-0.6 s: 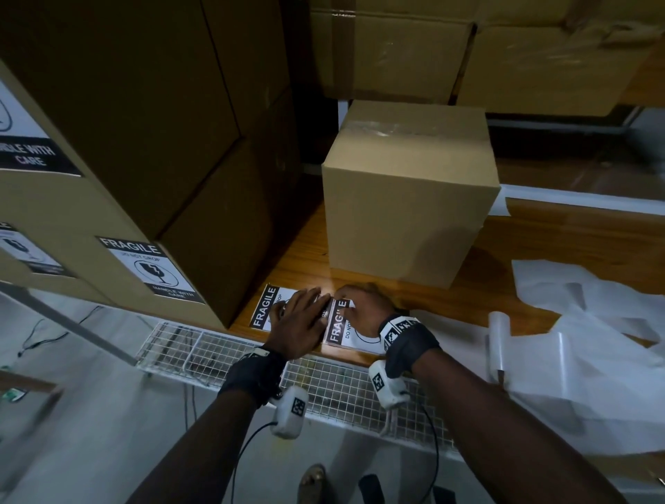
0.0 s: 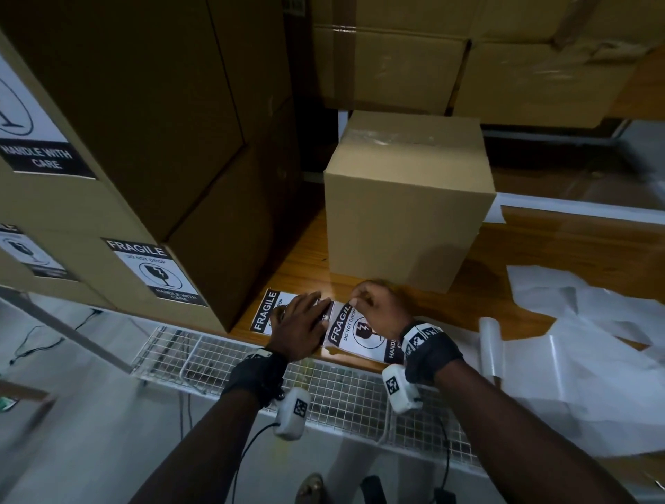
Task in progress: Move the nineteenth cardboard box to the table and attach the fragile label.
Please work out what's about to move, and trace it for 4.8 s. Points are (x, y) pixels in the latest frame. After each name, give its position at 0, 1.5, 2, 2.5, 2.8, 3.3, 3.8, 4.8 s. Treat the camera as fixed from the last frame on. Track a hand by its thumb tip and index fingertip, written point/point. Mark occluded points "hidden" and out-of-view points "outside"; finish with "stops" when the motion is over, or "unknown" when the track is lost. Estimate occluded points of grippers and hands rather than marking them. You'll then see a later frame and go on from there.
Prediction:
black and white fragile label: (363, 334) (441, 271) (440, 255) (441, 240) stops
left hand: (326, 321)/(328, 299) (412, 247)/(398, 229) (421, 214)/(418, 224) (419, 203)/(410, 205) (418, 201)/(412, 205) (417, 200)/(411, 204) (418, 198)/(411, 204) (436, 193)/(410, 177)
right hand: (352, 300)/(351, 299) (477, 232)/(479, 228) (477, 219)/(485, 211) (477, 206)/(482, 208) (477, 205)/(478, 208) (475, 208)/(477, 210) (473, 207)/(476, 210) (465, 201)/(488, 177)

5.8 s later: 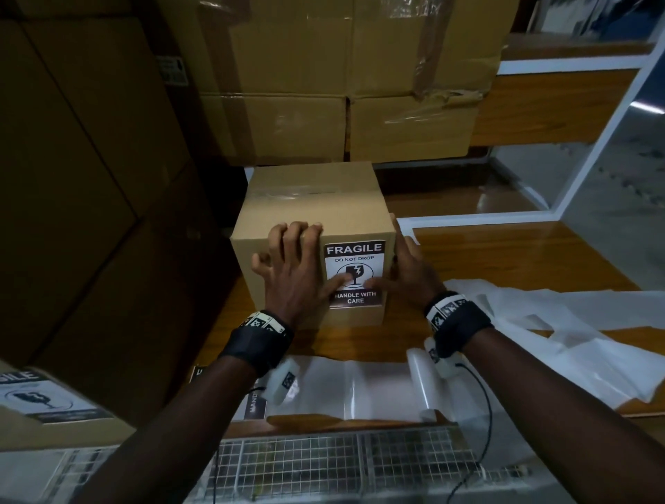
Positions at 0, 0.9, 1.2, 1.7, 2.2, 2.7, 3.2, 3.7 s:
small brown cardboard box: (314, 241) (314, 241) (314, 241) (314, 241) (314, 241) (316, 249) (270, 238) (244, 245)
black and white fragile label: (354, 273) (356, 271) (354, 271) (354, 271) (354, 271) (355, 271) (310, 257) (280, 263)
left hand: (351, 280)/(314, 231) (346, 308)/(322, 233) (345, 285)/(308, 223) (326, 239)/(319, 227) (316, 247)/(313, 228) (282, 280)/(251, 252) (225, 263)/(202, 243) (197, 268)/(187, 275)
right hand: (363, 279)/(386, 222) (372, 296)/(379, 265) (375, 269)/(383, 276) (386, 231)/(390, 276) (371, 256)/(388, 284) (362, 279)/(374, 242) (317, 261)/(327, 229) (283, 267)/(300, 235)

